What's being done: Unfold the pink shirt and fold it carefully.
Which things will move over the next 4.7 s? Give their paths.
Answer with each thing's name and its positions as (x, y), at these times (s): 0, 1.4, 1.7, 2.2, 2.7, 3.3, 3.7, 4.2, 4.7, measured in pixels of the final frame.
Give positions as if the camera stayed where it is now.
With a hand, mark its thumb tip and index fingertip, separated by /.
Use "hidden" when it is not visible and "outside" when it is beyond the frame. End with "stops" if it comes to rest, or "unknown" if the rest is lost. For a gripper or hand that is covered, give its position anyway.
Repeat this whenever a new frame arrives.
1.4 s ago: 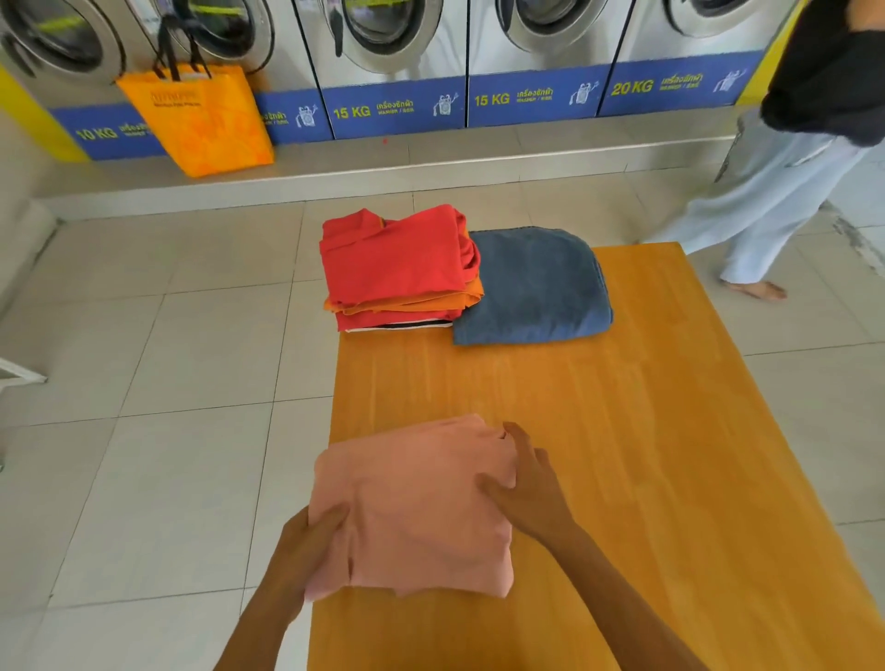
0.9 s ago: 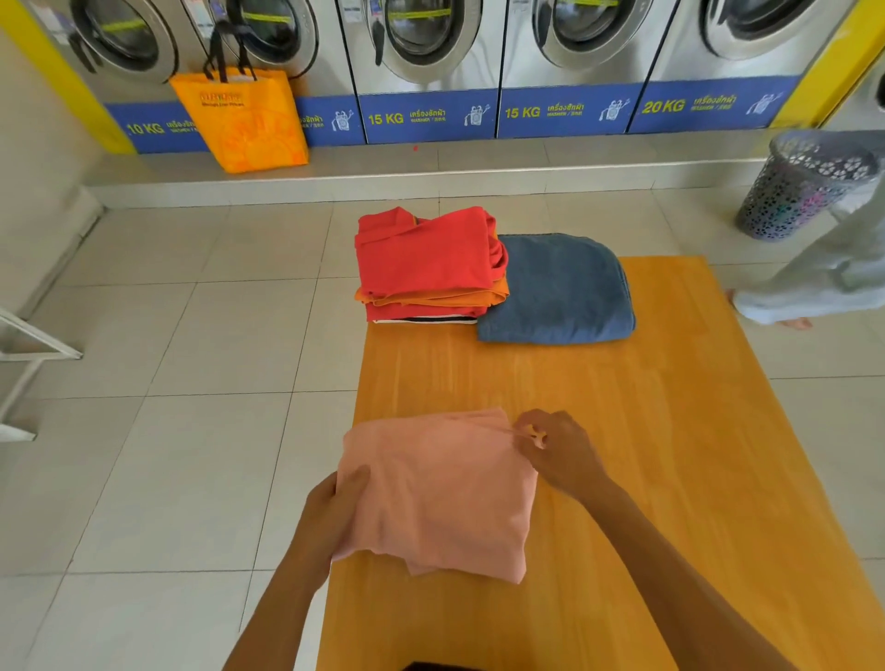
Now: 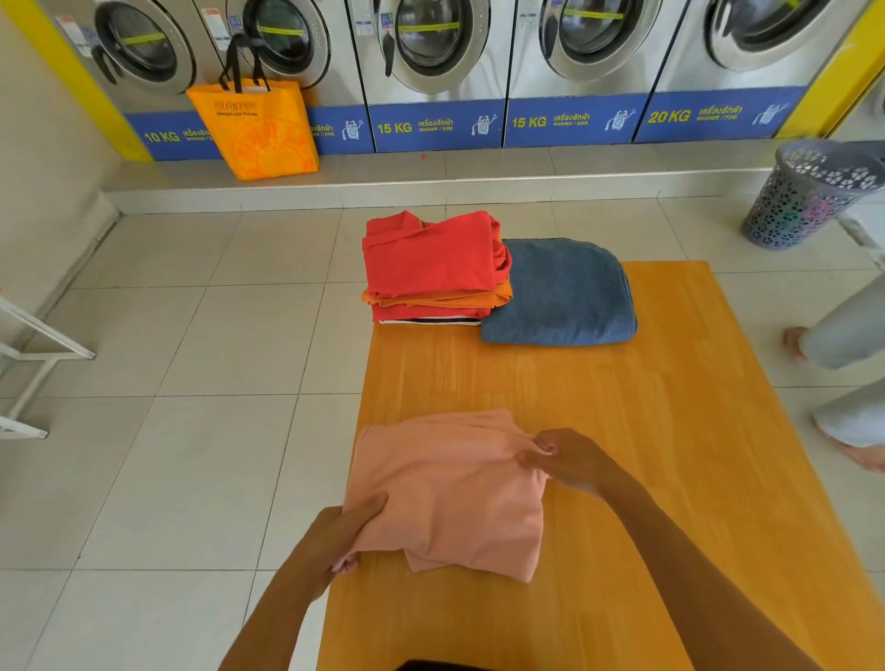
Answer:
pink shirt: (445, 491) (464, 487) (463, 484) (463, 482) (456, 464) (438, 437) (437, 412) (433, 411) (431, 403)
left hand: (386, 498)/(373, 535) (424, 512)/(409, 518) (441, 476)/(424, 490) (404, 468)/(402, 477) (403, 437)/(410, 444) (358, 440)/(363, 460) (371, 416)/(370, 394) (449, 435)/(440, 418) (388, 389)/(410, 414)
right hand: (516, 454)/(534, 463) (528, 447)/(549, 457) (503, 456)/(520, 469) (506, 454)/(517, 465) (494, 433)/(502, 441) (502, 416)/(489, 420) (529, 396)/(530, 394) (485, 405)/(487, 417) (427, 410)/(416, 411)

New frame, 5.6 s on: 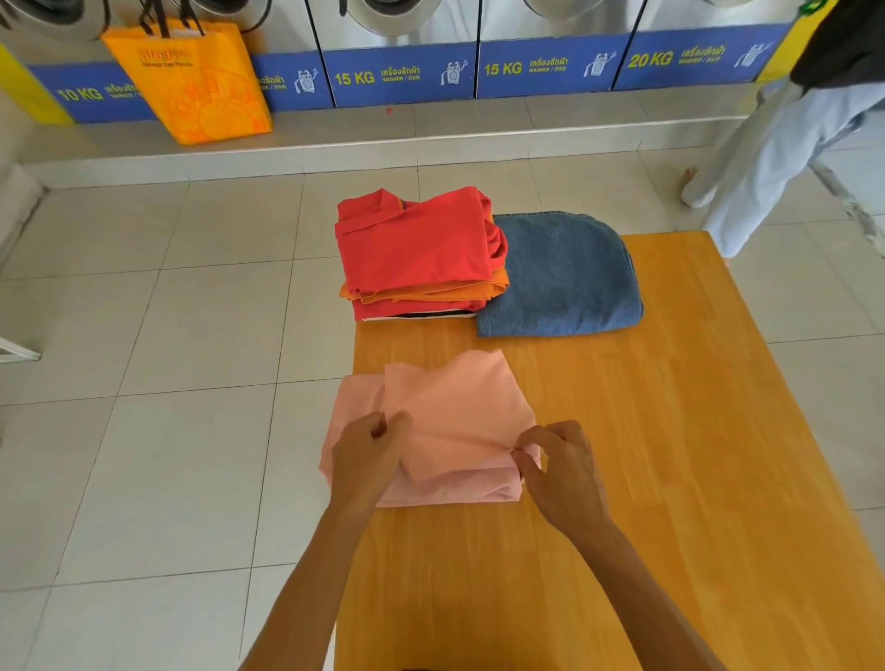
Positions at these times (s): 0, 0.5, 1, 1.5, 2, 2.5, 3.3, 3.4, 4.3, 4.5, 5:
left hand: (402, 416)/(396, 446) (453, 444)/(448, 452) (483, 445)/(483, 449) (484, 422)/(485, 411) (450, 442)/(429, 427) (450, 415)/(440, 410) (410, 375)/(406, 379) (426, 380)/(422, 401) (407, 406)/(425, 417) (414, 392)/(428, 398) (393, 365)/(419, 392)
right hand: (520, 456)/(517, 450) (506, 481)/(508, 459) (506, 481)/(508, 463) (485, 469)/(509, 427) (529, 403)/(509, 384) (510, 404)/(509, 395) (489, 409)/(489, 397) (488, 407)/(489, 397) (462, 467)/(456, 464) (470, 476)/(480, 444) (499, 437)/(496, 427)

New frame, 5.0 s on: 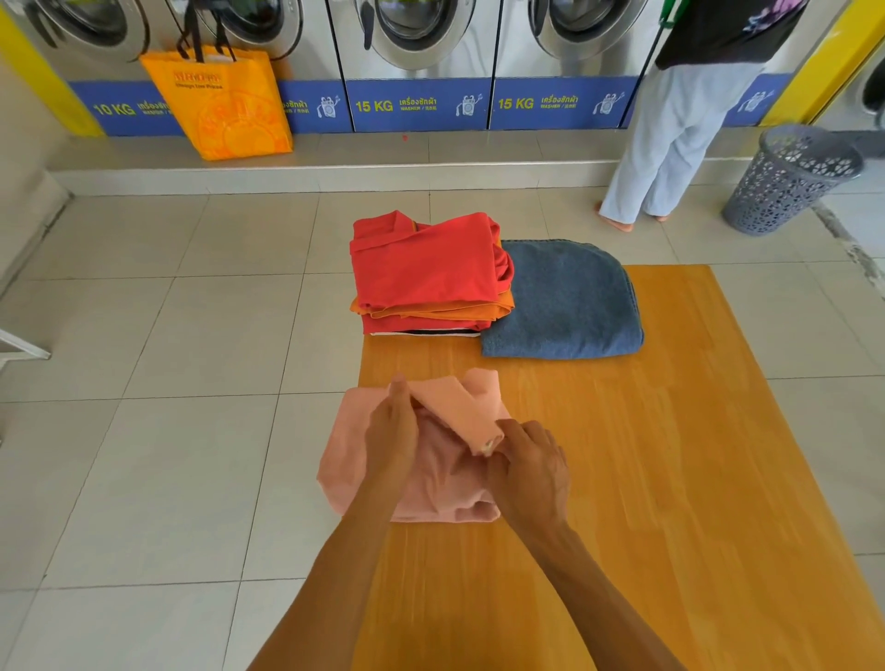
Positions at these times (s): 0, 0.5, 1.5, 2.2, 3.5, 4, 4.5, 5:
pink shirt: (429, 447) (431, 445) (422, 435) (444, 282) (546, 332) (551, 328) (532, 347) (468, 339)
left hand: (399, 378)/(422, 405) (428, 443)/(416, 466) (406, 392)/(401, 380) (399, 195)/(415, 163) (568, 249)/(535, 212) (458, 294)/(456, 244) (443, 280)/(444, 230) (448, 242)/(445, 193)
right hand: (499, 454)/(496, 444) (483, 480)/(477, 440) (439, 491)/(474, 438) (479, 431)/(491, 440) (634, 206)/(592, 220) (739, 195)/(668, 211) (649, 289)/(708, 235) (525, 417)/(528, 421)

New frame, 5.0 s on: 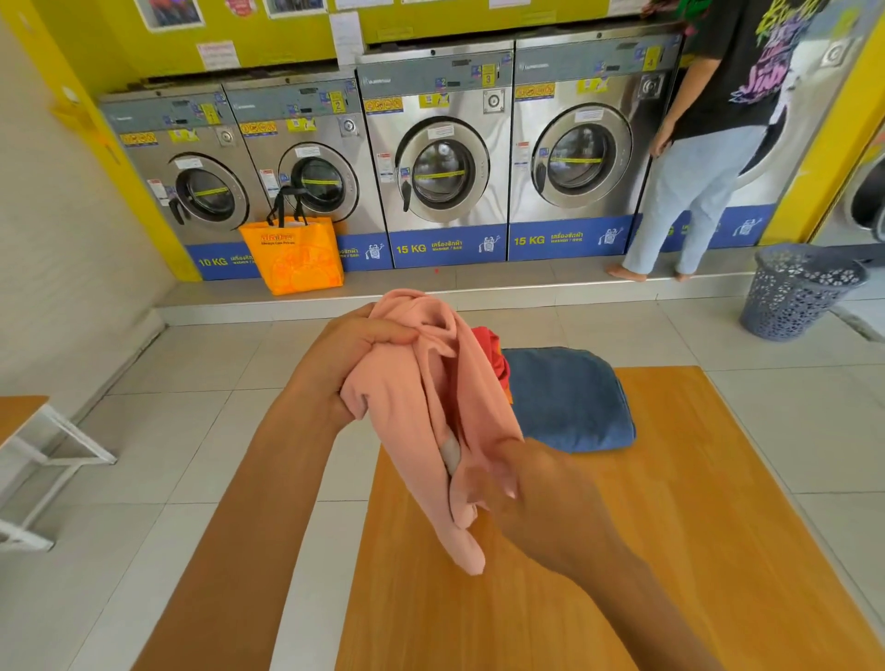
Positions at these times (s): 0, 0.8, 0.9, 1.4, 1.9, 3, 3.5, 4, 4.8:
pink shirt: (436, 408) (436, 411) (434, 415) (425, 436) (425, 457) (414, 417) (435, 337) (488, 389) (460, 527)
left hand: (418, 341)/(420, 312) (366, 334)/(378, 303) (373, 334)/(383, 301) (403, 329)/(411, 297) (429, 354)/(442, 308) (328, 342)/(340, 251) (293, 209)/(302, 190) (426, 402)/(446, 426) (442, 489)/(465, 443)
right hand: (478, 468)/(488, 478) (533, 372)/(539, 380) (530, 384)/(528, 396) (439, 416)/(423, 403) (400, 413)/(407, 397) (459, 382)/(460, 369) (441, 240)/(508, 204) (465, 199)/(498, 182) (498, 398)/(489, 477)

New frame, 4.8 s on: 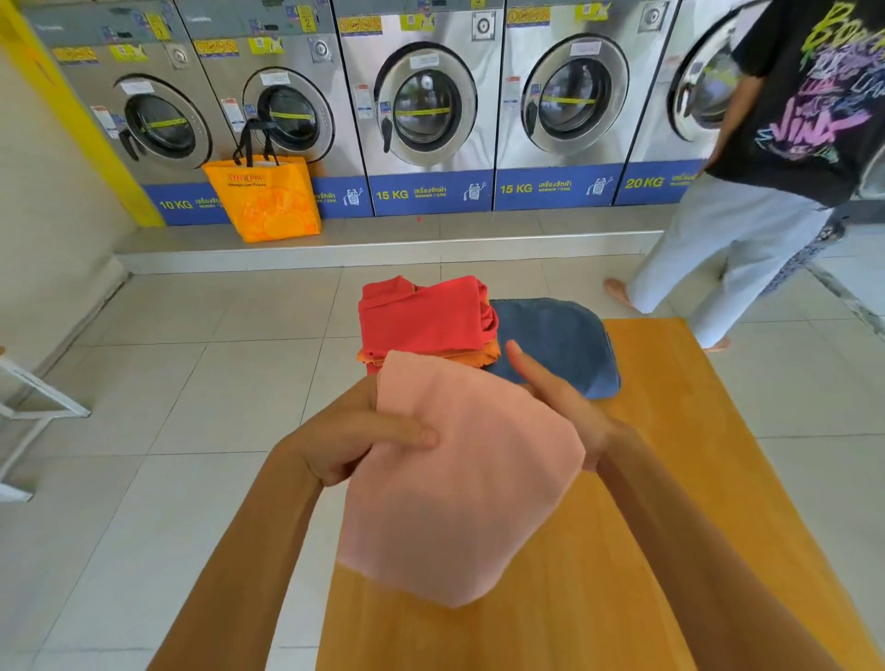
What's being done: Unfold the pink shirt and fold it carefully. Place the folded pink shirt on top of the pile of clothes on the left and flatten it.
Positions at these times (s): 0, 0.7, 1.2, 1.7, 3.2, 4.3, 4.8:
pink shirt: (454, 477) (418, 454) (412, 428) (408, 410) (419, 311) (424, 319) (427, 324)
left hand: (436, 440)/(458, 393) (330, 370)/(365, 362) unknown
right hand: (494, 346)/(483, 428) (481, 454)/(446, 452) unknown

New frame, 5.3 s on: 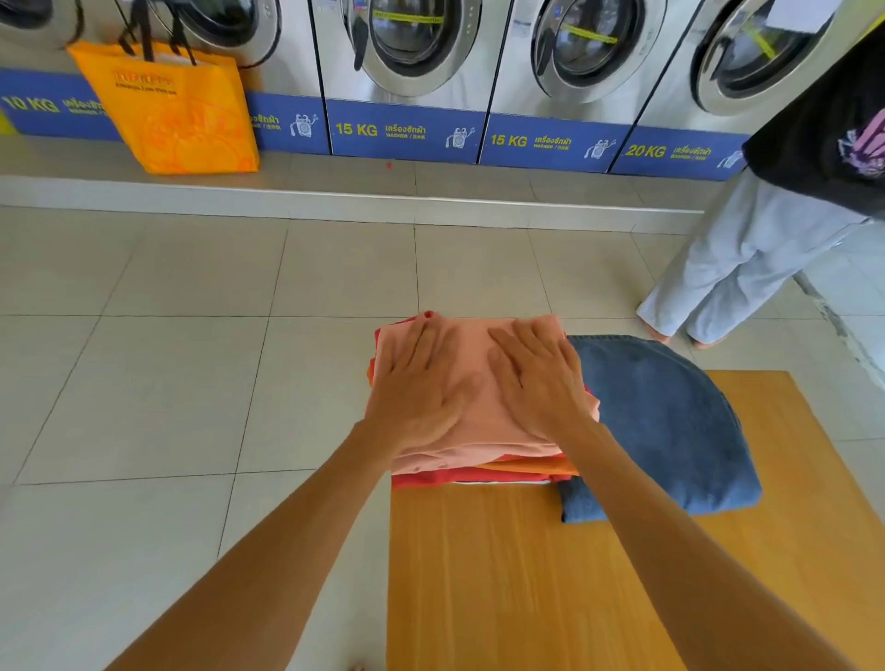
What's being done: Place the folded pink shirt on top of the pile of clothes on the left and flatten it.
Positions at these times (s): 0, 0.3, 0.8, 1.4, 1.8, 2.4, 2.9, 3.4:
left hand: (475, 377)/(450, 319) (409, 343)/(397, 319) (406, 345)/(376, 313) (515, 410)/(487, 339) (509, 404)/(482, 336) (440, 357)/(426, 320) (419, 352)/(412, 333) (361, 424)/(348, 422)
right hand: (502, 348)/(495, 329) (499, 357)/(504, 328) (560, 362)/(566, 343) (588, 430)/(606, 455) (588, 386)/(589, 387) (529, 348)/(530, 307) (518, 350)/(537, 333) (599, 422)/(576, 411)

